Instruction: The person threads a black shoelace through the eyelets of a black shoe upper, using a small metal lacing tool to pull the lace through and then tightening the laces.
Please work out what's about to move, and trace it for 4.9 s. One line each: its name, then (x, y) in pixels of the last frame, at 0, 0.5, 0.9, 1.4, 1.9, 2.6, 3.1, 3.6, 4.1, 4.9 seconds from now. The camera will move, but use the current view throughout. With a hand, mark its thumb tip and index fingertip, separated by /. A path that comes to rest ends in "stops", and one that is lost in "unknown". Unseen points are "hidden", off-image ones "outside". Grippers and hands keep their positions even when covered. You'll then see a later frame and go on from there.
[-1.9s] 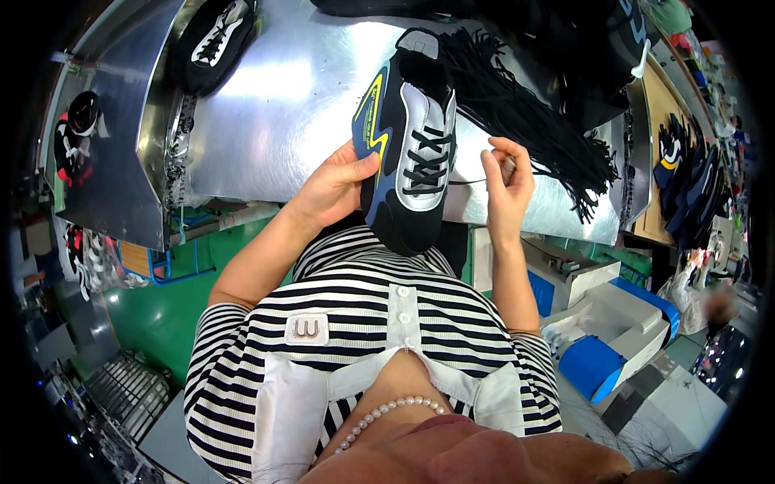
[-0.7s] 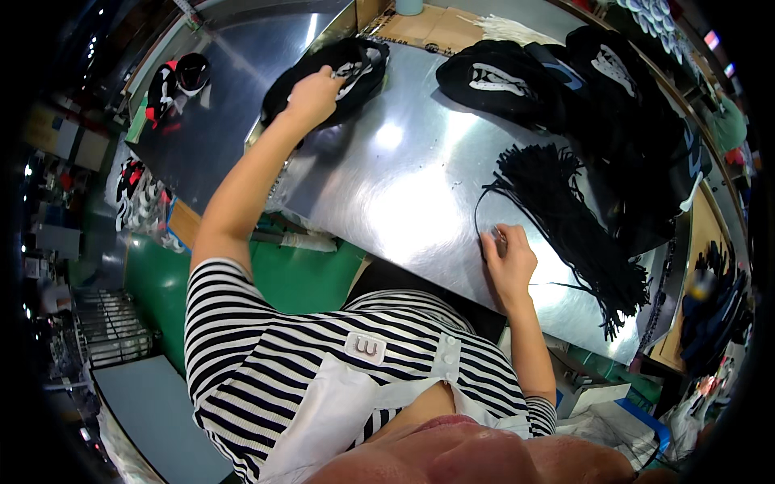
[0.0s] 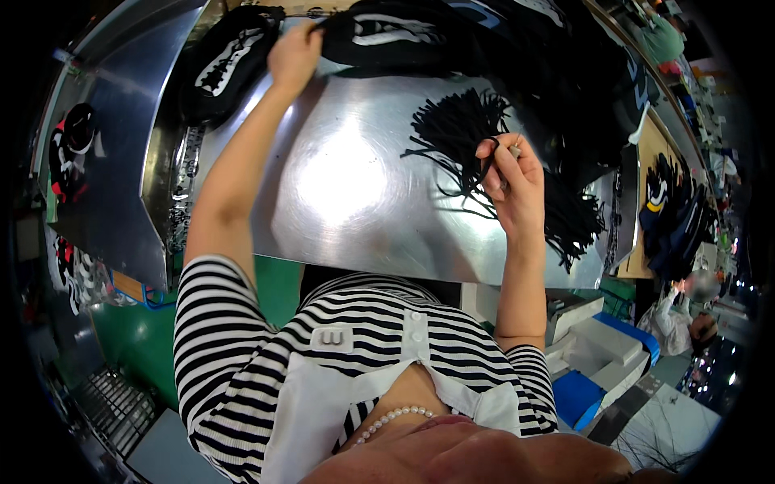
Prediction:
black shoe upper with silver trim: (390, 35) (352, 153) (352, 153) (352, 153) (348, 171) (329, 199) (342, 206) (360, 173) (357, 182) (362, 187)
black shoelace: (475, 188) (459, 222) (449, 245) (444, 214) (456, 229) (437, 207) (459, 222) (440, 219) (387, 223) (379, 235)
small metal lacing tool: (513, 151) (518, 199) (511, 275) (475, 161) (495, 208) (454, 201) (425, 196) (404, 192) (412, 211) (410, 200)
left hand: (319, 34)/(313, 30) (411, 223)/(416, 188) (442, 140)/(443, 136) (453, 148)/(461, 141) (390, 132)/(394, 119) (298, 204)/(299, 179) (355, 184)/(370, 186) (344, 146)/(376, 156) (374, 185)/(383, 183) (382, 190)/(390, 183)
right hand: (498, 147)/(497, 145) (509, 203)/(500, 196) (489, 285)/(484, 280) (455, 166)/(451, 158) (474, 210)/(471, 191) (430, 142)/(430, 137) (403, 184)/(396, 180) (383, 189)/(377, 188) (386, 208)/(385, 209) (406, 204)/(405, 190)

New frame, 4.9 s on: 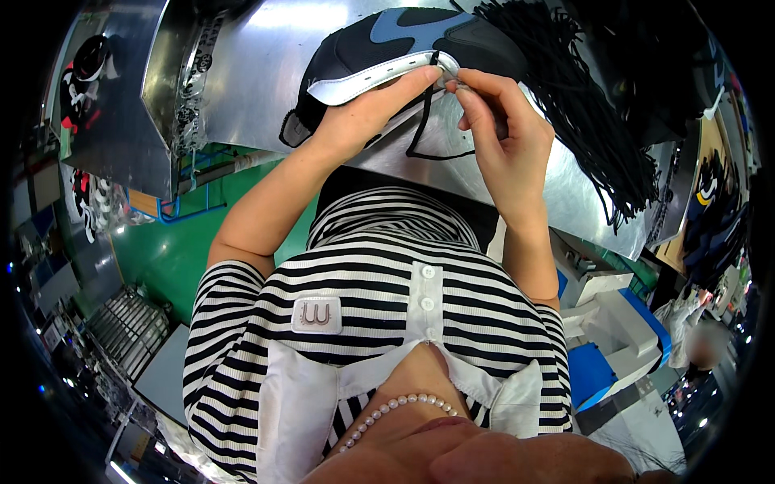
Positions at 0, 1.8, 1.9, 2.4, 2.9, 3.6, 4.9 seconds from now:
black shoe upper with silver trim: (406, 63) (411, 38) (402, 29) (400, 77) (396, 73) (398, 76) (390, 65)
black shoelace: (421, 131) (443, 65) (433, 76) (451, 155) (455, 69) (442, 66) (435, 121)
small metal lacing tool: (466, 92) (470, 100) (468, 139) (517, 154) (492, 64) (451, 104) (533, 106)
left hand: (431, 74)/(441, 71) (413, 75)/(418, 53) (397, 48)/(392, 24) (406, 92)/(410, 78) (430, 96)/(423, 81) (436, 79)/(421, 72) (406, 99)/(427, 88)
right hand: (460, 96)/(461, 79) (436, 98)/(441, 102) (441, 138)/(448, 135) (489, 157)/(486, 149) (461, 57)/(464, 50) (453, 109)/(458, 107) (521, 94)/(528, 101)

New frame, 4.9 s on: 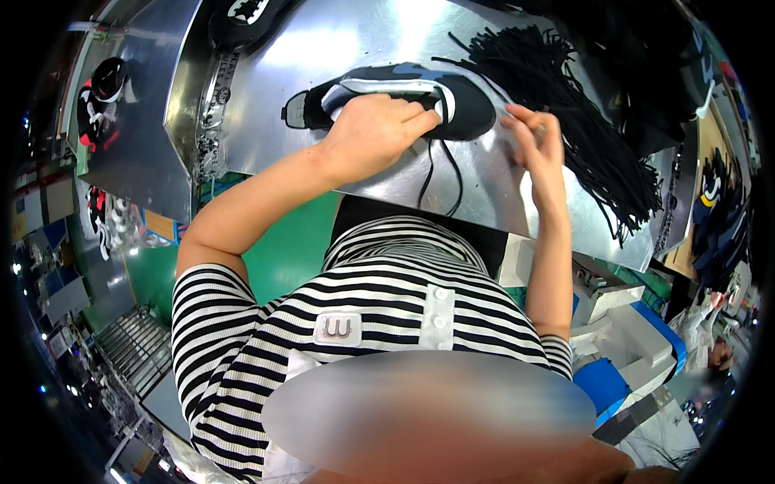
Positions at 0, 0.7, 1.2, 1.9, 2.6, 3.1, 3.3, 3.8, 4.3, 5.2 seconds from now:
black shoe upper with silver trim: (397, 99) (399, 131) (402, 131) (430, 116) (450, 106) (446, 116) (440, 115) (428, 114) (462, 120) (431, 130)
black shoelace: (440, 151) (425, 171) (427, 171) (321, 73) (449, 98) (450, 112) (396, 70) (363, 62) (487, 139) (462, 141)
small metal lacing tool: (530, 131) (505, 130) (506, 139) (538, 148) (530, 122) (522, 119) (521, 137) (512, 122) (516, 142) (488, 129)
left hand: (413, 132)/(431, 120) (427, 139)/(421, 144) (404, 128)/(405, 126) (219, 54)/(217, 52) (413, 83)/(412, 80) (414, 97)/(411, 97) (302, 35)/(314, 28) (299, 52)/(313, 43) (478, 117)/(483, 107) (465, 98)/(450, 134)
right hand: (518, 120)/(526, 127) (476, 135)/(494, 136) (475, 135)/(494, 137) (513, 141)/(523, 147) (512, 108)/(530, 112) (487, 113)/(493, 107) (505, 119)/(509, 113) (496, 110)/(497, 103) (485, 130)/(482, 123) (461, 121)/(476, 105)

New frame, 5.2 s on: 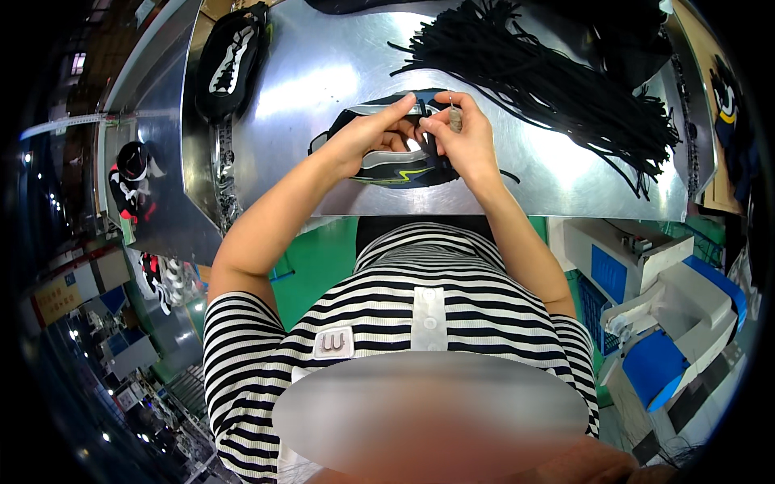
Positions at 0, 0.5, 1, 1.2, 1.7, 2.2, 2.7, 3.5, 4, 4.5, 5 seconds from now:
black shoe upper with silver trim: (394, 139) (397, 135) (393, 134) (393, 134) (397, 132) (399, 132) (380, 136) (396, 133) (397, 132) (393, 154) (401, 168)
black shoelace: (430, 139) (425, 132) (435, 154) (437, 158) (422, 153) (444, 153) (293, 111) (425, 133) (426, 129) (410, 168) (425, 165)
small metal lacing tool: (454, 119) (442, 129) (438, 127) (433, 128) (430, 109) (426, 93) (431, 80) (417, 155) (423, 154) (410, 149) (433, 130)
left hand: (412, 98)/(416, 136) (413, 124)/(410, 131) (413, 129)/(414, 121) (415, 141)/(415, 133) (396, 127)/(392, 143) (424, 133)/(417, 121) (116, 144)/(127, 150) (398, 150)/(385, 135) (411, 167)/(407, 156) (393, 185)/(395, 178) (406, 186)/(402, 144)
right hand: (423, 120)/(435, 99) (419, 141)/(434, 119) (438, 132)/(441, 124) (433, 132)/(437, 127) (449, 132)/(445, 124) (431, 98)/(427, 92) (431, 91)/(431, 82) (423, 170)/(425, 159) (419, 162)/(424, 153) (412, 162)/(412, 151) (417, 144)/(414, 134)

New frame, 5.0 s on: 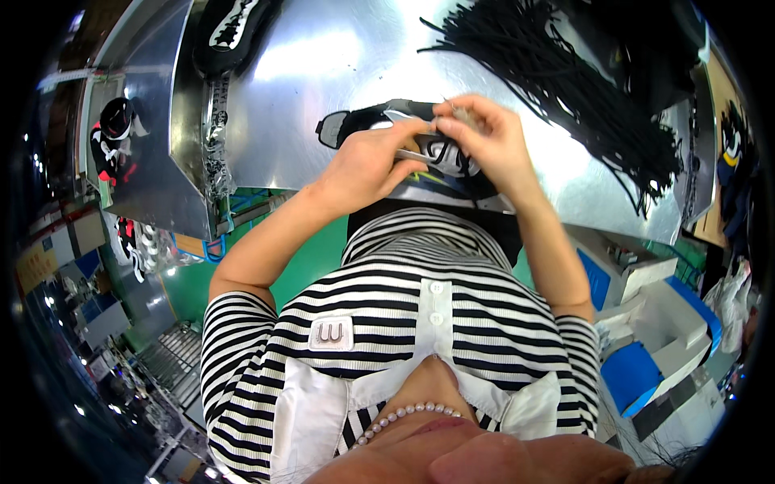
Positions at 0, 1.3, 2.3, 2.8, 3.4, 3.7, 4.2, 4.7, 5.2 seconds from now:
black shoe upper with silver trim: (421, 149) (414, 133) (429, 123) (434, 122) (442, 117) (437, 94) (433, 87) (434, 100) (425, 98)
black shoelace: (448, 150) (444, 145) (459, 133) (458, 122) (468, 112) (460, 90) (463, 111) (466, 114) (466, 98)
small metal lacing tool: (461, 115) (449, 127) (487, 114) (496, 97) (495, 133) (498, 128) (502, 120) (492, 128) (496, 98)
left hand: (423, 169)/(428, 123) (423, 128)/(420, 95) (426, 119)/(431, 84) (390, 108)/(394, 84) (435, 139)/(447, 116) (438, 103)/(443, 88) (448, 115)/(460, 105) (436, 112)/(442, 100) (449, 119)/(437, 101)
right hand: (443, 126)/(440, 116) (454, 134)/(462, 128) (474, 116)/(480, 103) (482, 104)/(489, 100) (477, 143)/(486, 137) (472, 197)/(466, 185) (469, 113)/(477, 112) (472, 134)/(471, 130) (472, 92)/(477, 84)

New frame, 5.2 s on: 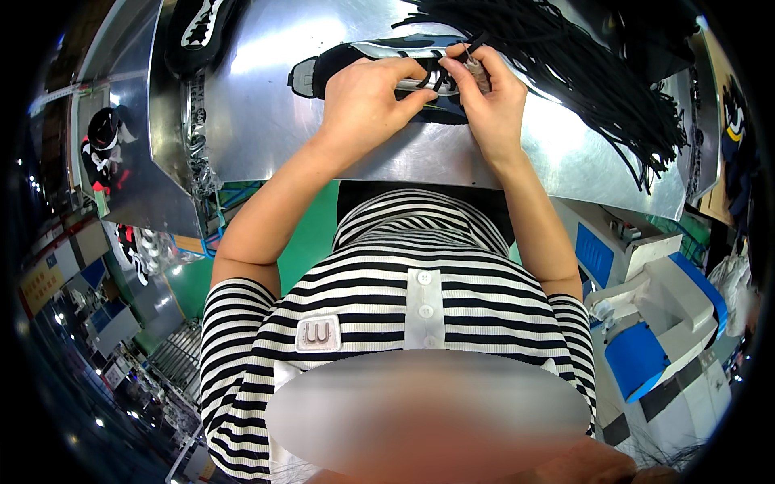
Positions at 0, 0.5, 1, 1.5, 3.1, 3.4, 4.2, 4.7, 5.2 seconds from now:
black shoe upper with silver trim: (400, 76) (408, 75) (412, 85) (408, 96) (409, 100) (411, 101) (411, 101) (417, 108) (430, 99)
black shoelace: (443, 73) (444, 74) (446, 76) (464, 83) (430, 106) (441, 94) (445, 106) (429, 112) hidden
small metal lacing tool: (476, 70) (455, 106) (457, 105) (581, 120) (476, 132) (469, 64) (457, 92) (435, 95) hidden
left hand: (426, 97)/(413, 79) (427, 93)/(418, 79) (428, 111)/(432, 89) (409, 119)/(411, 116) (417, 64)/(411, 63) (421, 75)/(413, 60) (432, 92)/(421, 69) (414, 105)/(429, 77) (433, 91)/(441, 46)
right hand: (449, 66)/(454, 58) (456, 115)/(463, 110) (455, 111)/(466, 102) (561, 136)/(567, 116) (457, 151)/(445, 139) (441, 72)/(438, 64) (454, 98)/(462, 94) (431, 102)/(449, 83) (441, 78)/(453, 39)

